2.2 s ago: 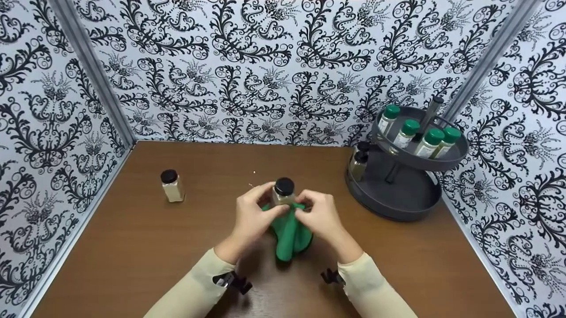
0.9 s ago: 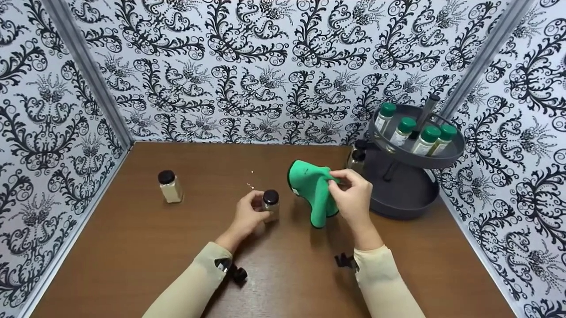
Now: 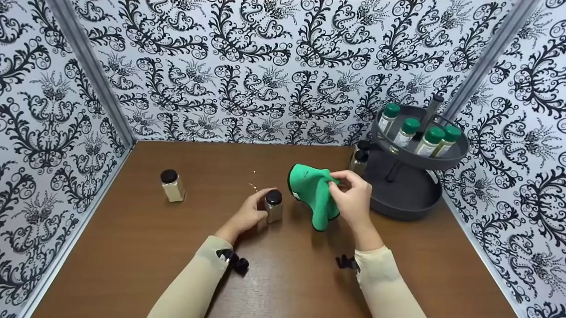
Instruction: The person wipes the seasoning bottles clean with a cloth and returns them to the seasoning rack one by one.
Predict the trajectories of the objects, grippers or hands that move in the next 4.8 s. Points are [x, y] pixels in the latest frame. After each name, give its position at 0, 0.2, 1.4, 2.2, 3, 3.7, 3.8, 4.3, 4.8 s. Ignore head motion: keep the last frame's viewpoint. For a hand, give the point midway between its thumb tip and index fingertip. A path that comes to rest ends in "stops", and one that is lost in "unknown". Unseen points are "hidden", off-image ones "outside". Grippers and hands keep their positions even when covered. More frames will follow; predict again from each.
black-capped glass spice jar: [273, 206] [276, 206] [280, 199] stops
green cleaning cloth: [314, 193] [312, 194] [290, 207] [288, 219] [301, 203] [299, 212] [300, 198] [291, 229] [292, 213]
left hand: [272, 204] [275, 208] [283, 205] stops
right hand: [332, 181] [329, 182] [299, 198] [296, 200] [304, 193] [302, 195] [303, 193] [296, 202] [298, 198]

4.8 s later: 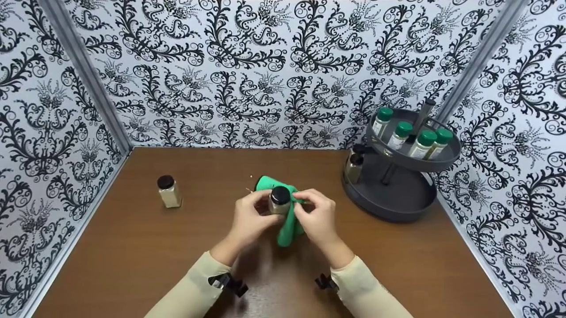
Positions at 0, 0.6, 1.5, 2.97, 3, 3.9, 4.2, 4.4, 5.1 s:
green cleaning cloth: [288, 216] [296, 204] [295, 199] [290, 229] [291, 227] [286, 233] [294, 198] [295, 209] [296, 222]

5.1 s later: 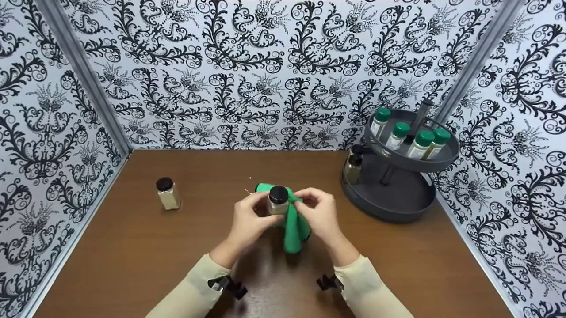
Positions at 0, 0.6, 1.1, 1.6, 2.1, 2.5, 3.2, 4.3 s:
green cleaning cloth: [294, 223] [280, 239] [294, 202] [298, 214] [284, 236] [296, 206] [293, 229] [295, 205]
right hand: [295, 201] [289, 214] [302, 196] [302, 197] [291, 210] [301, 197] [296, 203] [300, 199]

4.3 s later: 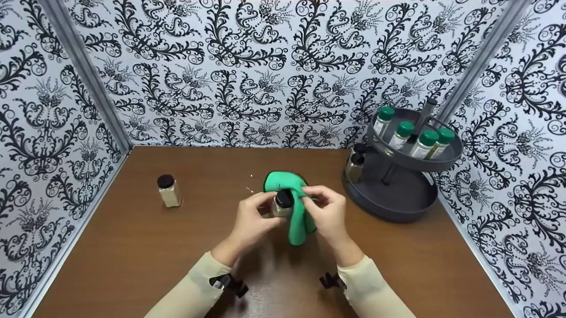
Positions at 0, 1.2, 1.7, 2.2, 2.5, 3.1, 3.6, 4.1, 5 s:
black-capped glass spice jar: [283, 204] [273, 204] [273, 212] [273, 211] [273, 212] [278, 211] [285, 209] [284, 200] [285, 197]
green cleaning cloth: [298, 204] [321, 197] [317, 196] [316, 197] [314, 198] [311, 200] [307, 202] [296, 221] [290, 231]
left hand: [286, 210] [275, 209] [274, 216] [275, 214] [272, 208] [278, 214] [285, 212] [286, 203] [285, 202]
right hand: [303, 197] [335, 182] [335, 182] [334, 182] [332, 183] [329, 184] [319, 189] [300, 200] [298, 207]

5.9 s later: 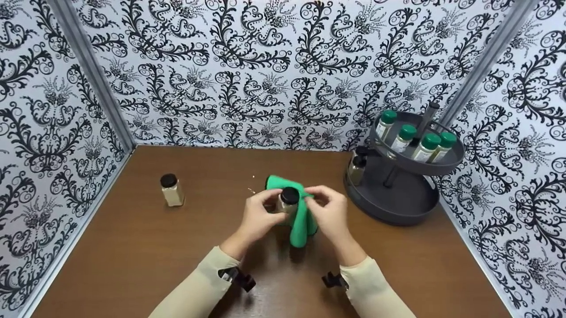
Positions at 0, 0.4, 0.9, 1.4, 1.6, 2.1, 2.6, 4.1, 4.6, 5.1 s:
green cleaning cloth: [301, 213] [296, 224] [301, 211] [289, 232] [302, 211] [290, 234] [298, 225] [293, 227] [301, 210] [292, 237]
right hand: [306, 197] [302, 202] [304, 198] [296, 207] [306, 197] [297, 209] [303, 204] [302, 204] [308, 197] [299, 210]

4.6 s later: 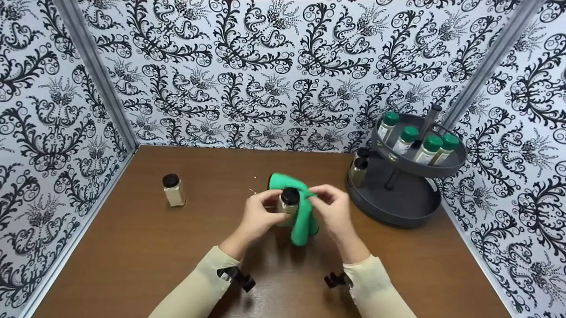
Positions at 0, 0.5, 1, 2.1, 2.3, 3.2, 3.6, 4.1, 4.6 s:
black-capped glass spice jar: [288, 203] [292, 203] [290, 204] [283, 199] [285, 201] [277, 208] [277, 208] [276, 209] [272, 210]
green cleaning cloth: [302, 211] [293, 238] [302, 218] [294, 229] [306, 211] [318, 200] [315, 200] [313, 203] [309, 206]
left hand: [290, 207] [293, 207] [290, 208] [286, 203] [285, 205] [277, 211] [276, 209] [278, 210] [279, 216]
right hand: [309, 198] [300, 211] [308, 202] [306, 208] [321, 195] [337, 185] [334, 186] [330, 188] [325, 191]

